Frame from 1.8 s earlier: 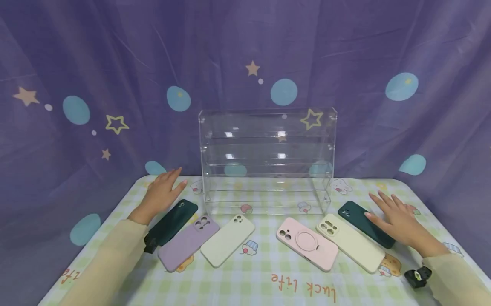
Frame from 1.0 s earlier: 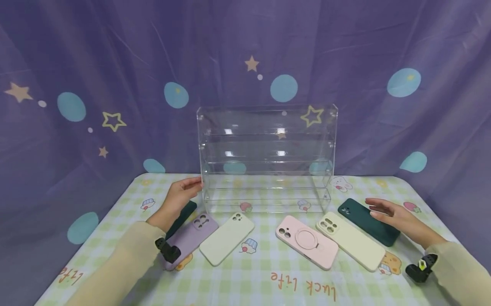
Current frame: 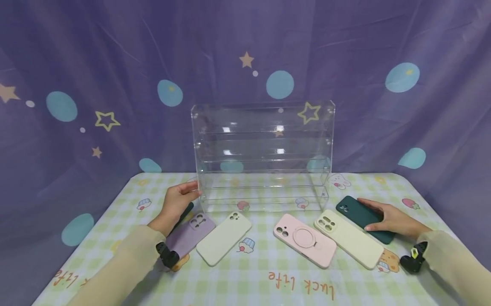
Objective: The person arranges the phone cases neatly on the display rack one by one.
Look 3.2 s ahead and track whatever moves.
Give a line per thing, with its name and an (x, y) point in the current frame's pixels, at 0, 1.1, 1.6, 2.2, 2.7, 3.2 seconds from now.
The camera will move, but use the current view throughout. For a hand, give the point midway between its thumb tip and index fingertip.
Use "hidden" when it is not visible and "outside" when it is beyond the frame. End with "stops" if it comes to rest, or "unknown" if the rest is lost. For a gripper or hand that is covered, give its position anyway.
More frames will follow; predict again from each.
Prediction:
dark green phone case: (366, 219) (370, 220) (385, 220) (381, 164) (364, 109) hidden
right hand: (355, 212) (357, 206) (371, 201) (380, 148) (371, 92) unknown

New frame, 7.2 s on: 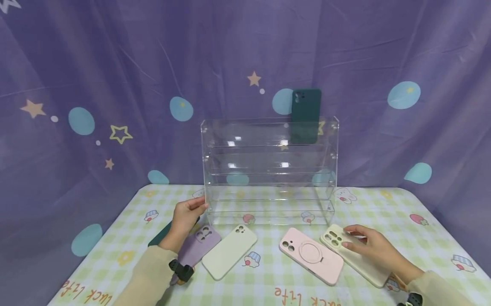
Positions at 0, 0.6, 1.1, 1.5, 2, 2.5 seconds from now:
cream phone case with large camera cutouts: (355, 255) (355, 255) (358, 255) (359, 256) (363, 237) hidden
right hand: (337, 235) (337, 241) (341, 236) (344, 232) (353, 213) unknown

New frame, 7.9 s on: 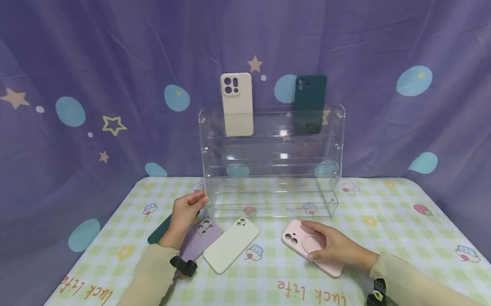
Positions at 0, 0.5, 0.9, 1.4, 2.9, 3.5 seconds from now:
pink phone case with ring stand: (314, 248) (313, 248) (313, 248) (315, 247) (314, 130) hidden
right hand: (298, 238) (297, 241) (298, 240) (301, 231) (319, 111) unknown

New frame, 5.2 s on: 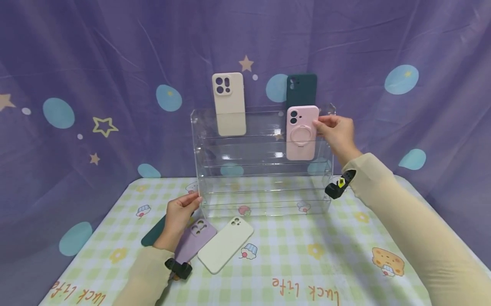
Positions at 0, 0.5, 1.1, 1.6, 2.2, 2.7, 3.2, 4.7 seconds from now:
off-white phone case with small camera cutouts: (226, 245) (226, 245) (226, 245) (226, 245) (226, 245) (226, 245) (228, 244) (220, 153)
left hand: (194, 196) (195, 196) (194, 196) (194, 195) (209, 201) (226, 227) (229, 233) (209, 133)
right hand: (309, 121) (310, 123) (313, 121) (322, 132) (326, 175) (324, 182) stops

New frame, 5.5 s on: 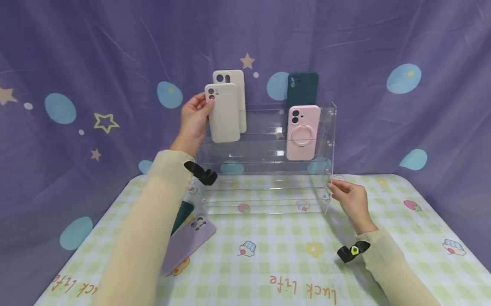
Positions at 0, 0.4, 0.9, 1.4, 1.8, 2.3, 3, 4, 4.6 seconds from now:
off-white phone case with small camera cutouts: (223, 113) (227, 128) (228, 135) stops
left hand: (207, 97) (214, 112) (214, 120) (210, 122) (209, 123) (209, 122) (210, 123) (196, 129) (189, 200)

